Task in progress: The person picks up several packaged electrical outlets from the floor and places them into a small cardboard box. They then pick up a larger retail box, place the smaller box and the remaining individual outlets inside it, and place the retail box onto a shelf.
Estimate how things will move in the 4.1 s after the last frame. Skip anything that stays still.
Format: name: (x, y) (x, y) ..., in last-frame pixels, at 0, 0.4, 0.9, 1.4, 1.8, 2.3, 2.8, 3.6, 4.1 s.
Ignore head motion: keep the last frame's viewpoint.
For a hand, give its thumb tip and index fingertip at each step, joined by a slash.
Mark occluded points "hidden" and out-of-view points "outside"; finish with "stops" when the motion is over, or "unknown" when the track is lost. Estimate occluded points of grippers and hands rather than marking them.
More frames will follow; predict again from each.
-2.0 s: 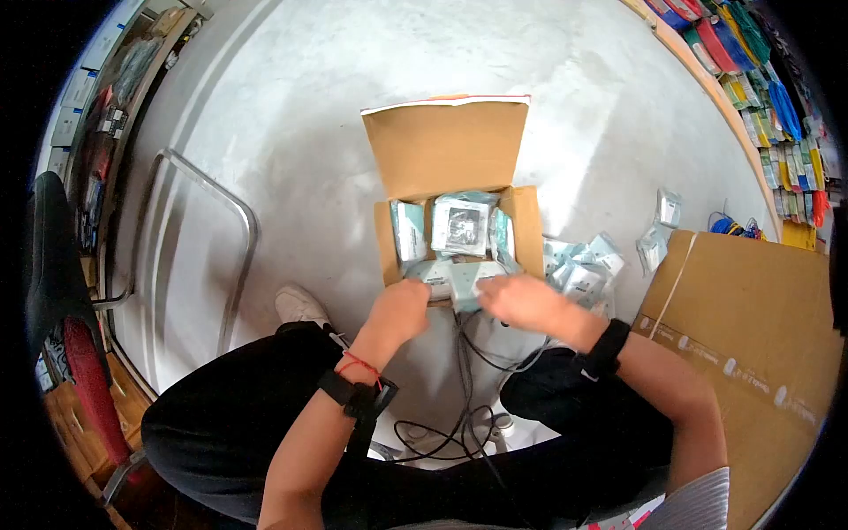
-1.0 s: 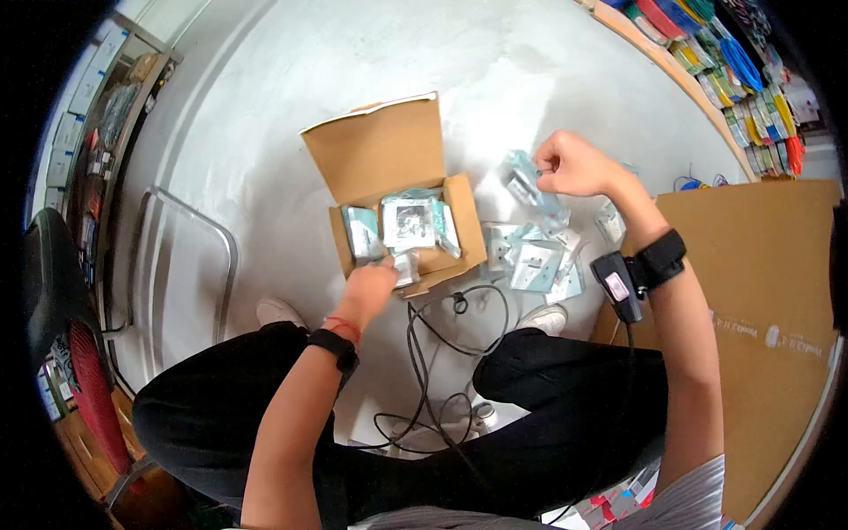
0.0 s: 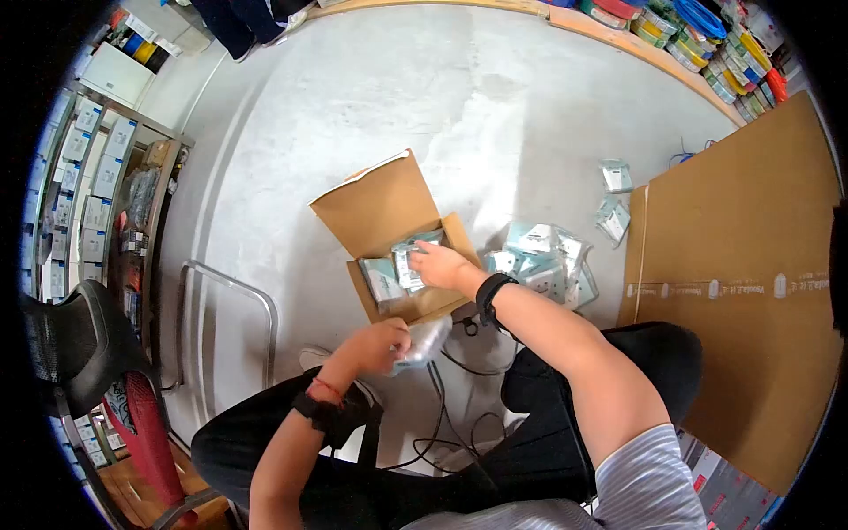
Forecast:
bagged white outlet: (423, 342) (420, 360) (394, 366) (400, 366) (402, 366) (411, 368) (378, 329) (319, 330) (314, 340)
bagged white outlet: (380, 278) (380, 278) (380, 278) (380, 278) (380, 278) (380, 278) (380, 278) (381, 267) (399, 284)
bunch of bagged outlets: (417, 261) (427, 260) (430, 259) (427, 264) (434, 253) (486, 141) (524, 194) (530, 178) (530, 178)
left hand: (395, 355)/(396, 351) (409, 373)/(408, 368) (389, 367)/(389, 361) (393, 363)/(394, 360) (386, 365)/(385, 363) (398, 366)/(397, 366) (353, 339)/(364, 329) (306, 331)/(312, 338) (292, 338)/(300, 338)
right hand: (432, 278)/(429, 275) (405, 287)/(402, 282) (429, 269)/(432, 266) (426, 275)/(418, 275) (407, 285)/(410, 285) (498, 140)/(508, 131) (527, 182)/(528, 174) (395, 298)/(369, 289) (397, 277)/(397, 271)

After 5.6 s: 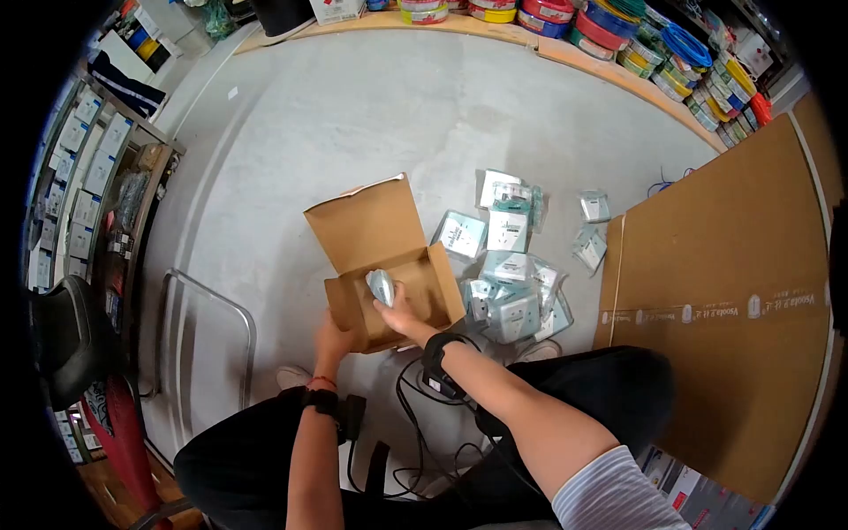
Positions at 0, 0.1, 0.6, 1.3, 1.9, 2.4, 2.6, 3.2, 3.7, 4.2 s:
small cardboard box with red lid: (387, 276) (390, 276) (394, 298) (388, 307) (380, 319) (373, 312) stops
bagged white outlet: (380, 286) (379, 292) (354, 323) (333, 355) (333, 355) (333, 355) (333, 355) (347, 338) stops
bagged white outlet: (515, 317) (515, 317) (515, 317) (513, 318) (415, 294) (377, 337) (373, 325) (394, 325) stops
bagged white outlet: hidden hidden hidden hidden hidden (489, 319) (489, 319) (507, 308) (508, 294) (449, 296)
left hand: (351, 324)/(334, 302) (359, 335)/(344, 311) (367, 333)/(329, 311) (359, 347)/(321, 313) (355, 352)/(316, 321) (357, 353)/(322, 322) (354, 346)/(321, 320) (374, 335)/(362, 330) (387, 336)/(378, 333) (389, 338)/(380, 333)
right hand: (375, 301)/(392, 283) (374, 305)/(392, 285) (362, 327)/(374, 311) (503, 322)/(497, 306) (418, 282)/(418, 279) (379, 337)/(372, 334) (375, 360)/(369, 356) (495, 294)/(532, 290) (496, 304)/(526, 291) (457, 282)/(444, 272)

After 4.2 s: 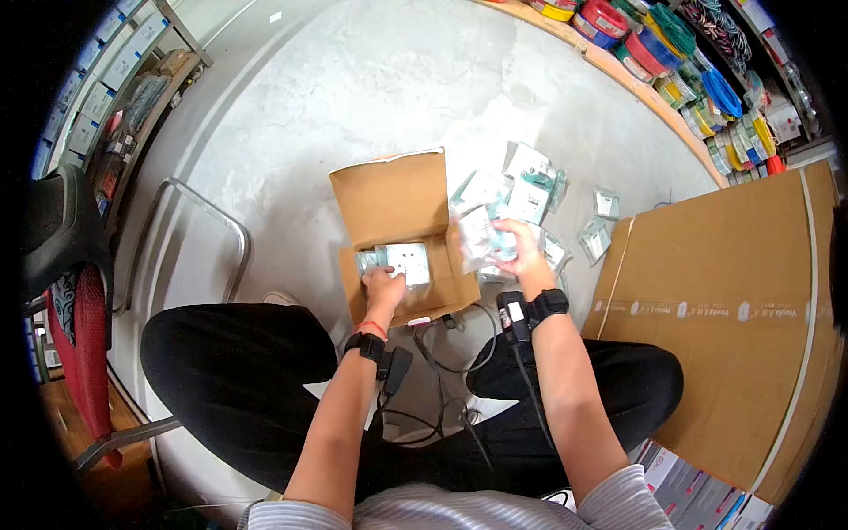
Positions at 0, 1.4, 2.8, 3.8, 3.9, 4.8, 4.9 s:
bagged white outlet: (482, 238) (398, 260) (414, 269) hidden hidden hidden hidden
bagged white outlet: (491, 257) (491, 257) (497, 262) (438, 269) (435, 280) (432, 264) (432, 264)
left hand: (399, 277)/(389, 271) (391, 261)/(382, 248) (375, 275)/(377, 277) (391, 271)/(399, 265) (387, 272)/(394, 266) (414, 284)/(408, 292) (421, 279)/(407, 289)
right hand: (493, 227)/(479, 217) (399, 262)/(405, 238) (473, 273)/(477, 273) (450, 238)/(448, 246) (440, 249)/(440, 255) (509, 262)/(507, 267) (512, 257)/(509, 261)

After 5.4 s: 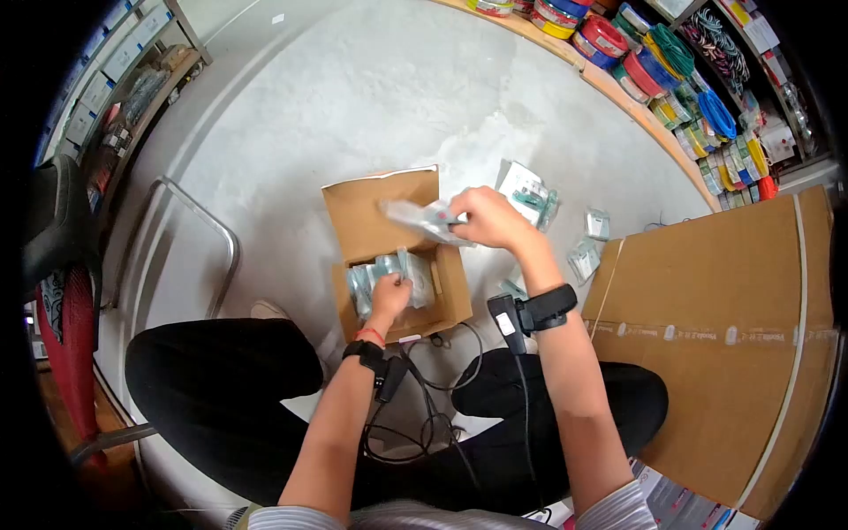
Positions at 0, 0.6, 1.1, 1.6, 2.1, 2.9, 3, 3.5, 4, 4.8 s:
bagged white outlet: (427, 221) (414, 269) (437, 271) stops
bagged white outlet: (534, 278) (534, 278) (534, 278) (526, 273) (530, 277) (444, 246) (415, 287) (383, 308) (394, 320) (384, 319)
bagged white outlet: (538, 311) (538, 311) (538, 311) (538, 311) (538, 311) (538, 311) (538, 311) (538, 311) (546, 297) (471, 247)
left hand: (407, 282)/(402, 290) (408, 280)/(407, 286) (410, 285)/(410, 291) (390, 283)/(392, 287) (392, 290)/(394, 295) (375, 266)/(374, 275) (354, 267)/(357, 275) (369, 296)/(368, 295) (381, 334)/(378, 324) (362, 308)/(363, 306)
right hand: (463, 228)/(456, 220) (417, 275)/(412, 277) (466, 264)/(461, 248) (537, 275)/(539, 275) (539, 295)/(538, 301) (477, 247)/(478, 243) (441, 279)/(442, 272) (398, 295)/(402, 293) (517, 283)/(511, 275) (490, 232)/(483, 228)

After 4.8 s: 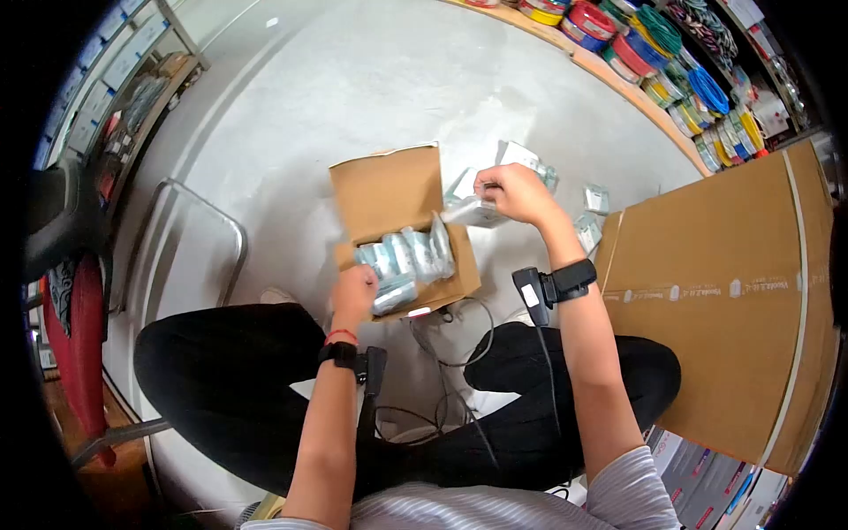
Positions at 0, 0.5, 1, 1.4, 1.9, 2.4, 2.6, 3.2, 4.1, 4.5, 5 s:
bagged white outlet: (474, 212) (389, 304) (409, 309) (409, 309) (409, 309) (409, 309) (409, 309) (409, 309) hidden hidden hidden
pair of bagged outlets: (592, 217) (592, 217) (592, 217) (592, 217) (591, 213) (590, 214) (590, 212) (566, 170) (422, 279) (414, 285) (411, 293)
left hand: (371, 284)/(373, 282) (372, 286)/(371, 283) (382, 261)/(379, 256) (354, 246)/(327, 233) (359, 245)/(356, 246) (353, 249)/(343, 253) (352, 251)/(346, 254) (358, 239)/(341, 230) (385, 308)/(386, 291) stops
right hand: (491, 196)/(484, 193) (395, 300)/(390, 300) (579, 160)/(581, 158) (606, 209)/(608, 199) (583, 213)/(585, 209) (591, 199)/(588, 193) (594, 192)/(592, 191) (594, 158)/(584, 149) (456, 282)/(442, 276) (440, 294)/(420, 280) (449, 294)/(419, 286)

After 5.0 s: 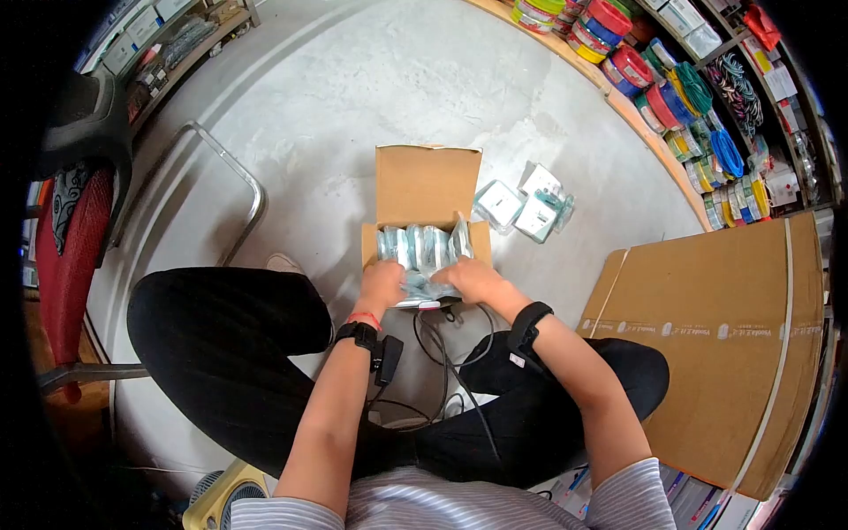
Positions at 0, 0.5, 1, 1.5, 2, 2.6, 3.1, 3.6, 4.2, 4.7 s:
small cardboard box with red lid: (425, 232) (425, 232) (427, 232) (422, 231) (423, 236) (423, 236) (421, 234) (424, 232) (424, 236) (426, 263)
pair of bagged outlets: (427, 285) (423, 286) (430, 278) (443, 281) (443, 281) (446, 283) (449, 285) (442, 282) (442, 282) hidden
left hand: (401, 293)/(399, 282) (414, 289)/(405, 279) (380, 245)/(373, 237) (379, 258)/(373, 250) (391, 262)/(375, 219) (403, 273)/(366, 235) (376, 273)/(381, 256) (375, 253)/(377, 254) (393, 280)/(377, 252) (378, 274)/(374, 294)
right hand: (464, 293)/(437, 280) (440, 289)/(431, 277) (439, 287)/(443, 265) (460, 249)/(470, 239) (467, 262)/(471, 255) (424, 296)/(428, 282) (402, 294)/(409, 284) (474, 212)/(478, 213) (462, 249)/(474, 207) (464, 262)/(472, 233)

